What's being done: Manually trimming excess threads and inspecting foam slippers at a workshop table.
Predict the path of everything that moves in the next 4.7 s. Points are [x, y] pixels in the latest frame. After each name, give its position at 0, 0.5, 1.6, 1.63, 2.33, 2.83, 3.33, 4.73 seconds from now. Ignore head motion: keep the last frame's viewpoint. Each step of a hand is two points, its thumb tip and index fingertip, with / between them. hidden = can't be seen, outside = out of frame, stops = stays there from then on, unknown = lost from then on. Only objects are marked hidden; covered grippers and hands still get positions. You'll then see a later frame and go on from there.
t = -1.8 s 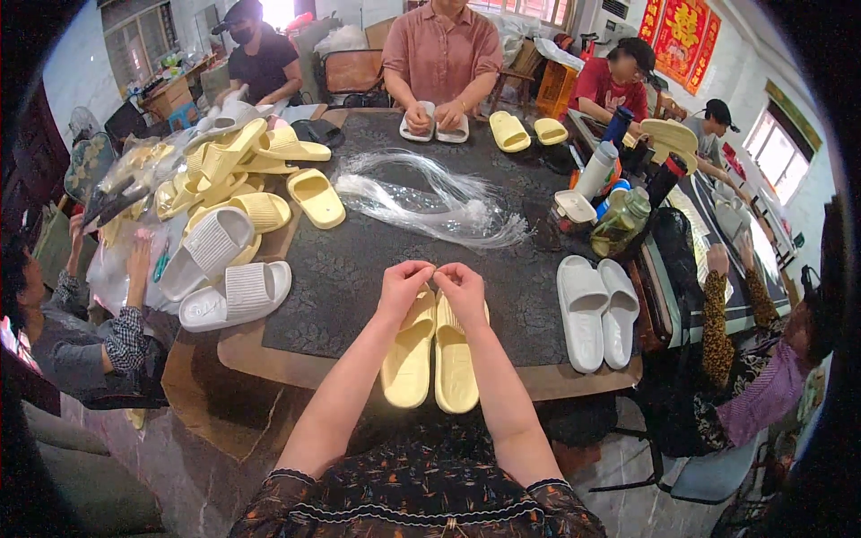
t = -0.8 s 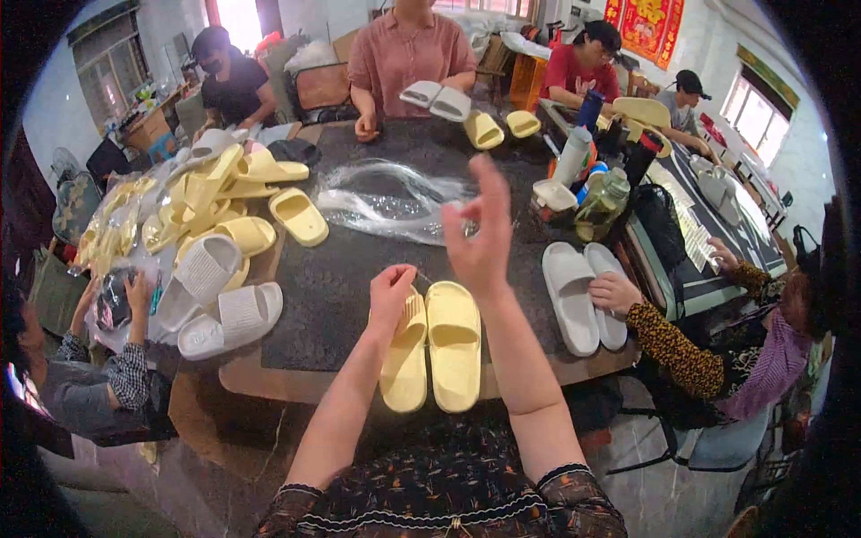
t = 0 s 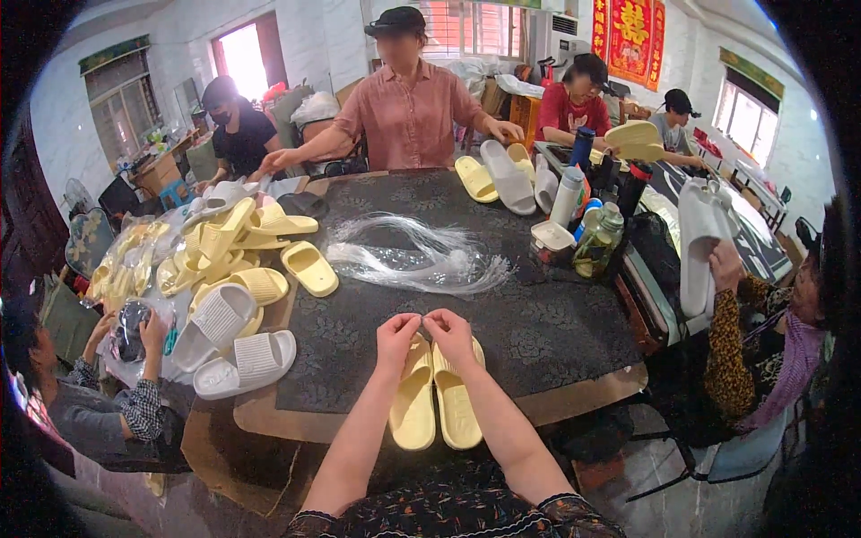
pair of yellow foam slippers: [436, 391] [436, 391] [436, 391] [436, 391] [436, 391] [433, 386] [529, 364] [595, 334]
pair of light grey foam slippers: [231, 346] [231, 346] [231, 346] [231, 346] [231, 346] [231, 346] [255, 361] [409, 388]
left hand: [418, 318]/[420, 316] [419, 321]/[421, 321] [427, 323]/[431, 324] [430, 323]/[433, 324] [405, 310]/[409, 308] [235, 357]/[210, 351] [241, 356]/[244, 353] [393, 359]/[387, 339]
right hand: [428, 320]/[428, 320] [429, 321]/[430, 320] [429, 321]/[429, 321] [432, 322]/[433, 322] [438, 342]/[442, 339] [413, 393]/[443, 387] [531, 361]/[542, 361] [472, 375]/[470, 347]

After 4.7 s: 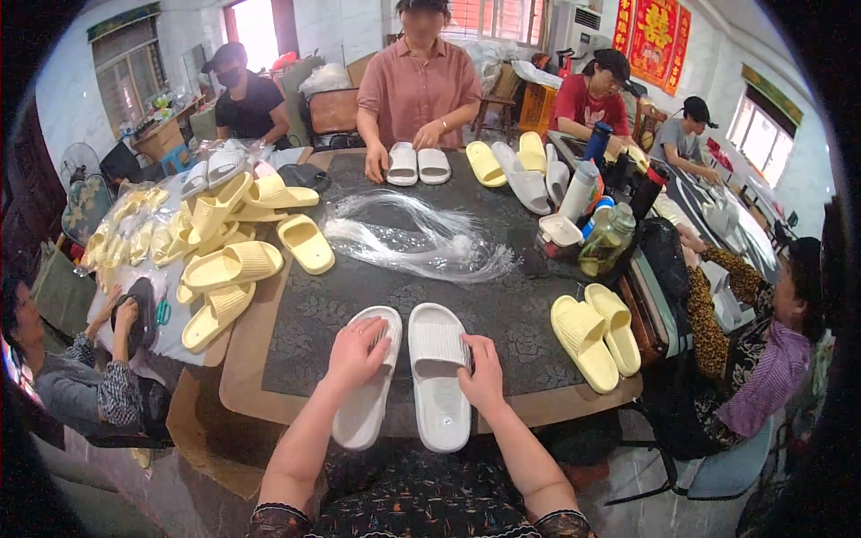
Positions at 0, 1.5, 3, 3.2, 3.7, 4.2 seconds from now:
left hand: [390, 345]/[385, 324] [413, 316]/[411, 313] [401, 305]/[402, 303] [409, 309]/[414, 308] [423, 322]/[423, 326] [413, 314]/[414, 315]
right hand: [469, 368]/[470, 338] [430, 308]/[431, 309] [409, 364]/[407, 359] [421, 319]/[419, 314] [425, 318]/[424, 309] [410, 351]/[417, 349]

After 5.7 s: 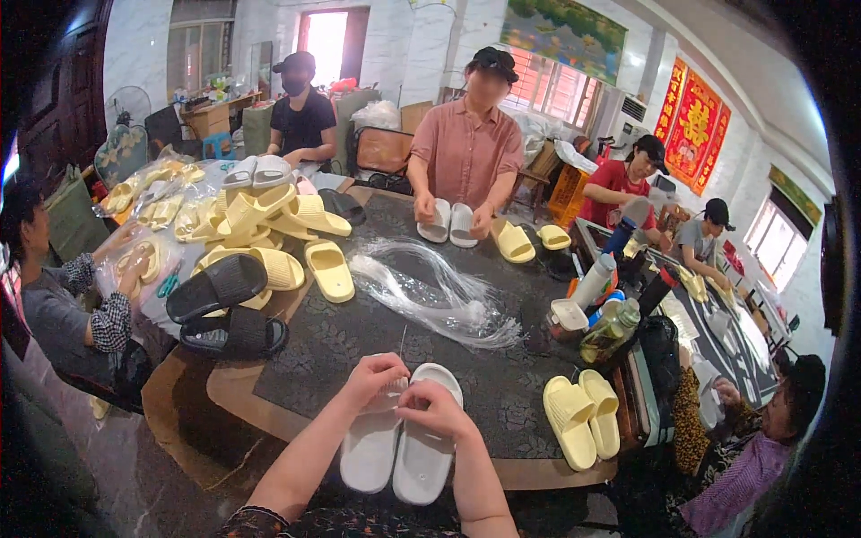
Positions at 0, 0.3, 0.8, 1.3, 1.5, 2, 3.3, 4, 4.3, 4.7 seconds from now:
left hand: [403, 374]/[405, 378] [404, 380]/[408, 379] [397, 414]/[402, 403] [387, 434]/[393, 430] [384, 437]/[389, 432] [389, 422]/[389, 417] [401, 427]/[404, 413] [393, 418]/[396, 413] stops
right hand: [399, 412]/[405, 406] [403, 409]/[409, 407] [413, 409]/[420, 410] [420, 409]/[419, 406] [419, 408]/[418, 404] [401, 436]/[404, 415] [412, 419]/[421, 415] stops

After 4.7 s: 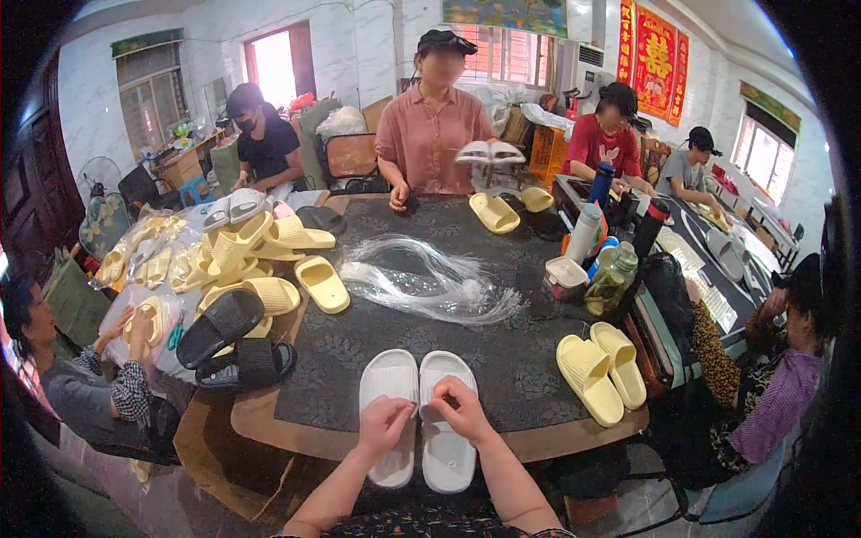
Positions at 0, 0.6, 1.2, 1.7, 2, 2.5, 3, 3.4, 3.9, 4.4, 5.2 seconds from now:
pair of light grey foam slippers: [418, 420] [418, 420] [418, 420] [418, 420] [418, 420] [418, 420] [418, 420] [418, 420] [418, 420] [416, 420] [563, 369]
pair of black foam slippers: [234, 346] [234, 346] [234, 346] [234, 346] [234, 346] [234, 346] [234, 346] [234, 346] [234, 346] [231, 348] [379, 426]
left hand: [411, 411]/[411, 406] [416, 404]/[416, 399] outside unknown
right hand: [431, 404]/[438, 403] [450, 398]/[458, 395] [429, 425]/[436, 426] [426, 427]/[432, 425] [427, 430]/[432, 429] [424, 428]/[432, 426] [419, 431]/[428, 428] [425, 428]/[432, 428] [422, 428]/[431, 425] [403, 422]/[433, 418] [581, 375]/[585, 366]

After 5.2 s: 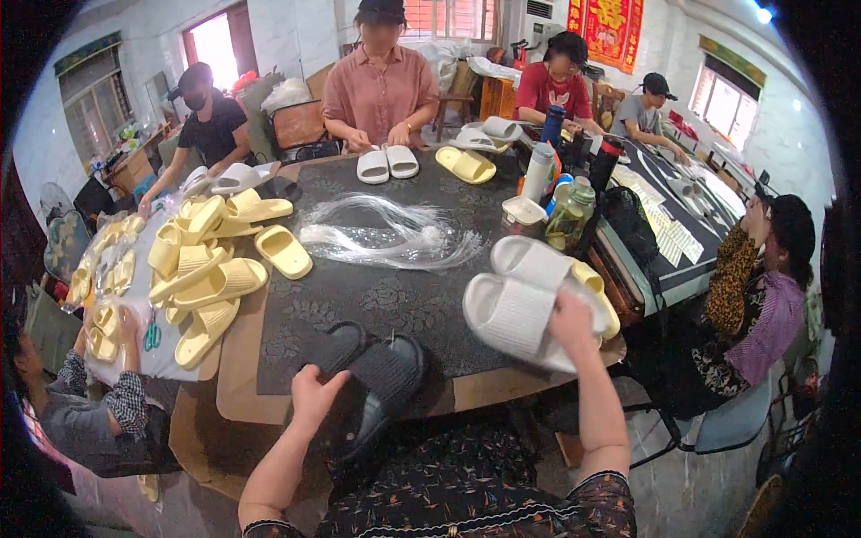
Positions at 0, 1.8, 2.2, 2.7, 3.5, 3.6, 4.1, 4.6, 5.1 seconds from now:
pair of light grey foam slippers: [533, 303] [568, 295] stops
pair of black foam slippers: [361, 383] [395, 382] stops
left hand: [344, 374]/[321, 382] [390, 316]/[390, 313] [384, 297]/[382, 297] [391, 301]/[390, 301] stops
right hand: [552, 307]/[555, 299] [403, 297]/[407, 294] [398, 307]/[400, 307] stops

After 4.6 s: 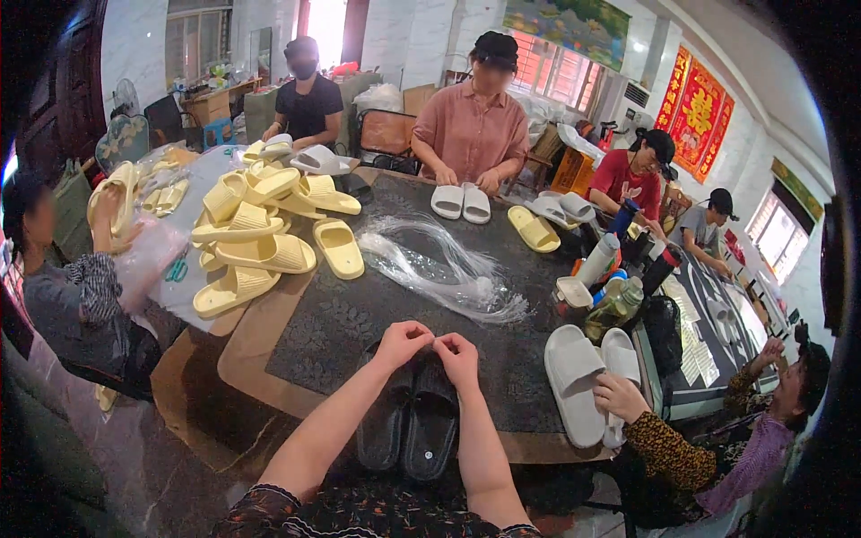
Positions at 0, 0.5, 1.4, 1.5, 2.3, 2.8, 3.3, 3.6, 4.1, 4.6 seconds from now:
left hand: [431, 338]/[429, 336] [427, 336]/[425, 335] [427, 336]/[425, 336] [428, 338]/[426, 338] [424, 335]/[423, 335] [421, 330]/[421, 330] [426, 337]/[425, 338] [422, 322]/[421, 324] [418, 317]/[418, 319] [289, 265]/[256, 248]
right hand: [437, 343]/[438, 345] [435, 346]/[437, 347] [435, 345]/[437, 346] [436, 345]/[438, 346] [436, 347]/[438, 348] [436, 344]/[438, 347] [436, 347]/[438, 350] [445, 339]/[449, 343] [397, 407]/[427, 406] [400, 398]/[421, 405]

